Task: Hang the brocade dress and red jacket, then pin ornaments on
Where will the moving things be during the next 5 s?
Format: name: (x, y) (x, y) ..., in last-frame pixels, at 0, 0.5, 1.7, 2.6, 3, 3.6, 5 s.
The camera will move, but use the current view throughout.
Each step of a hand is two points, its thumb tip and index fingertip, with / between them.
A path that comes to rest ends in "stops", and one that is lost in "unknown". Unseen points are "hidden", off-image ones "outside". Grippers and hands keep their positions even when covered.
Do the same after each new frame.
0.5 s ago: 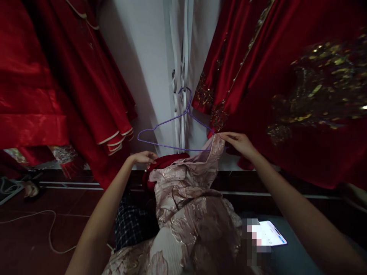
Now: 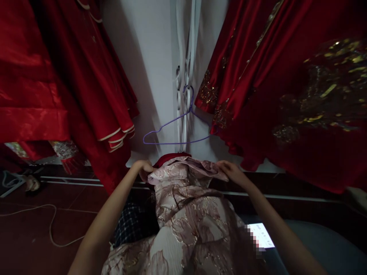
red jacket with ornamental clasps: (166, 160) (171, 160) hidden hidden hidden hidden (146, 179)
left hand: (161, 177)/(157, 174) (161, 166)/(160, 165) (191, 168)/(188, 168) (194, 169)/(190, 170) (165, 158)/(159, 157) (140, 141)/(143, 138) (156, 166)/(155, 161)
right hand: (219, 165)/(217, 166) (220, 155)/(218, 155) (238, 147)/(236, 147) (233, 136)/(230, 135) (223, 130)/(225, 129) (221, 130)/(223, 129) (217, 130)/(222, 130)

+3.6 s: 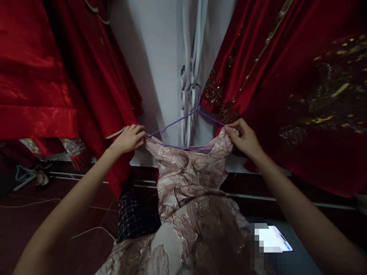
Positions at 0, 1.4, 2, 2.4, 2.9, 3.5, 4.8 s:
red jacket with ornamental clasps: hidden (149, 176) (143, 165) (158, 160) (158, 157) (159, 154) (189, 142)
left hand: (144, 139)/(147, 136) (159, 164)/(158, 160) (152, 122)/(151, 128) (181, 112)/(180, 113) (173, 117)/(169, 118) (174, 116)/(172, 127) (176, 125)/(175, 128)
right hand: (225, 129)/(228, 128) (222, 129)/(227, 130) (224, 129)/(228, 130) (218, 135)/(224, 135) (189, 129)/(193, 138) (182, 134)/(178, 141) (245, 150)/(253, 141)

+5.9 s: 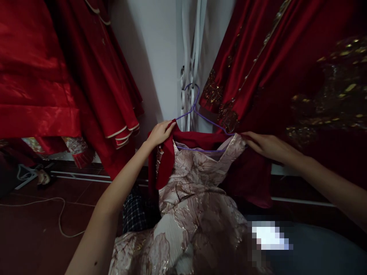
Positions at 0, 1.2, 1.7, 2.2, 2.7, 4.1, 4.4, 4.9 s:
red jacket with ornamental clasps: (192, 142) (194, 146) (193, 147) (192, 148) (191, 148) (193, 150) (194, 149) (195, 146)
purple wire hanger: (194, 122) (195, 110) stops
left hand: (176, 125)/(176, 128) (185, 145)/(184, 146) (190, 152)/(189, 147) (189, 152)/(191, 149) (188, 151)/(190, 148) (196, 162)/(193, 151) (184, 169)/(178, 152) (175, 161)/(174, 160)
right hand: (245, 144)/(239, 136) (189, 147)/(191, 147) (194, 151)/(197, 147) (196, 152)/(195, 146) (196, 149)/(194, 144) (205, 167)/(205, 145) (223, 158)/(222, 153) (207, 165)/(213, 163)

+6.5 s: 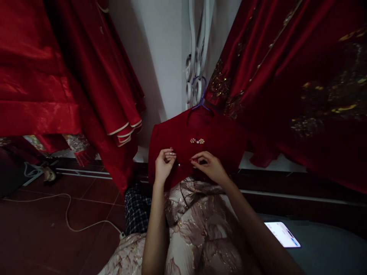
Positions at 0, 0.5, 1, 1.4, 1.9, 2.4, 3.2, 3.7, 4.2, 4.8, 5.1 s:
left hand: (176, 158)/(173, 152) (176, 157)/(175, 152) (177, 157)/(176, 152) (176, 156)/(177, 153) (175, 158)/(175, 153) (178, 172)/(180, 163) (181, 179)/(181, 172) (181, 172)/(181, 170) (184, 170)/(182, 169) stops
right hand: (193, 163)/(193, 159) (183, 155)/(180, 150) (182, 154)/(179, 148) (183, 154)/(179, 148) (182, 153)/(178, 148) (194, 171)/(192, 169) (193, 181)/(194, 178) (188, 166)/(189, 165) (185, 166)/(184, 163) stops

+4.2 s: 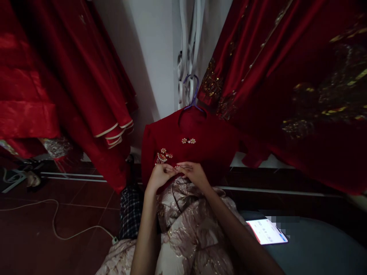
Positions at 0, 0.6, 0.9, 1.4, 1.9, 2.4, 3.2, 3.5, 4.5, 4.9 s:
left hand: (177, 172)/(175, 171) (174, 171)/(173, 169) (176, 172)/(176, 170) (177, 172)/(176, 170) (177, 175)/(177, 172) (173, 176)/(175, 173) (167, 180)/(169, 177) (172, 177)/(173, 174) (176, 178)/(175, 176) (168, 159)/(169, 158)
right hand: (177, 168)/(176, 164) (178, 169)/(177, 165) (179, 168)/(178, 164) (181, 171)/(179, 167) (180, 170)/(178, 167) (178, 172)/(176, 168) (191, 160)/(189, 156) (188, 162)/(185, 159) (181, 177)/(180, 174) (192, 176)/(191, 176)

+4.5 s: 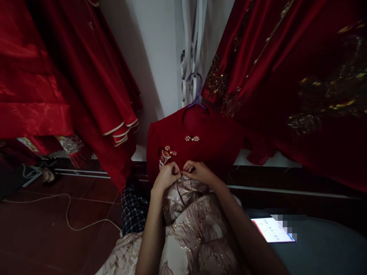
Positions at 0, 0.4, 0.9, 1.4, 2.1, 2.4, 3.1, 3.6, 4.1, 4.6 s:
red jacket with ornamental clasps: (193, 145) (194, 145) (194, 145) (193, 145) (195, 145) (194, 145) (194, 150) (197, 124) (192, 135) (158, 172)
pink brocade dress: (196, 222) (196, 222) (196, 222) (196, 222) (196, 222) (196, 222) (196, 222) (196, 222) (205, 209) (201, 203)
left hand: (181, 175)/(180, 173) (173, 156)/(174, 156) (172, 155)/(173, 153) (184, 153)/(185, 153) (196, 140)/(195, 138) (196, 141)/(196, 141) (178, 135)/(175, 127) (161, 132)/(159, 116) (153, 137)/(155, 136) (160, 140)/(163, 138)
right hand: (186, 175)/(185, 171) (196, 173)/(196, 173) (196, 174)/(196, 174) (195, 174)/(195, 175) (199, 175)/(196, 173) (204, 168)/(201, 166) (194, 132)/(208, 127) (228, 126)/(230, 126) (236, 125)/(233, 132) (234, 123)/(231, 124)

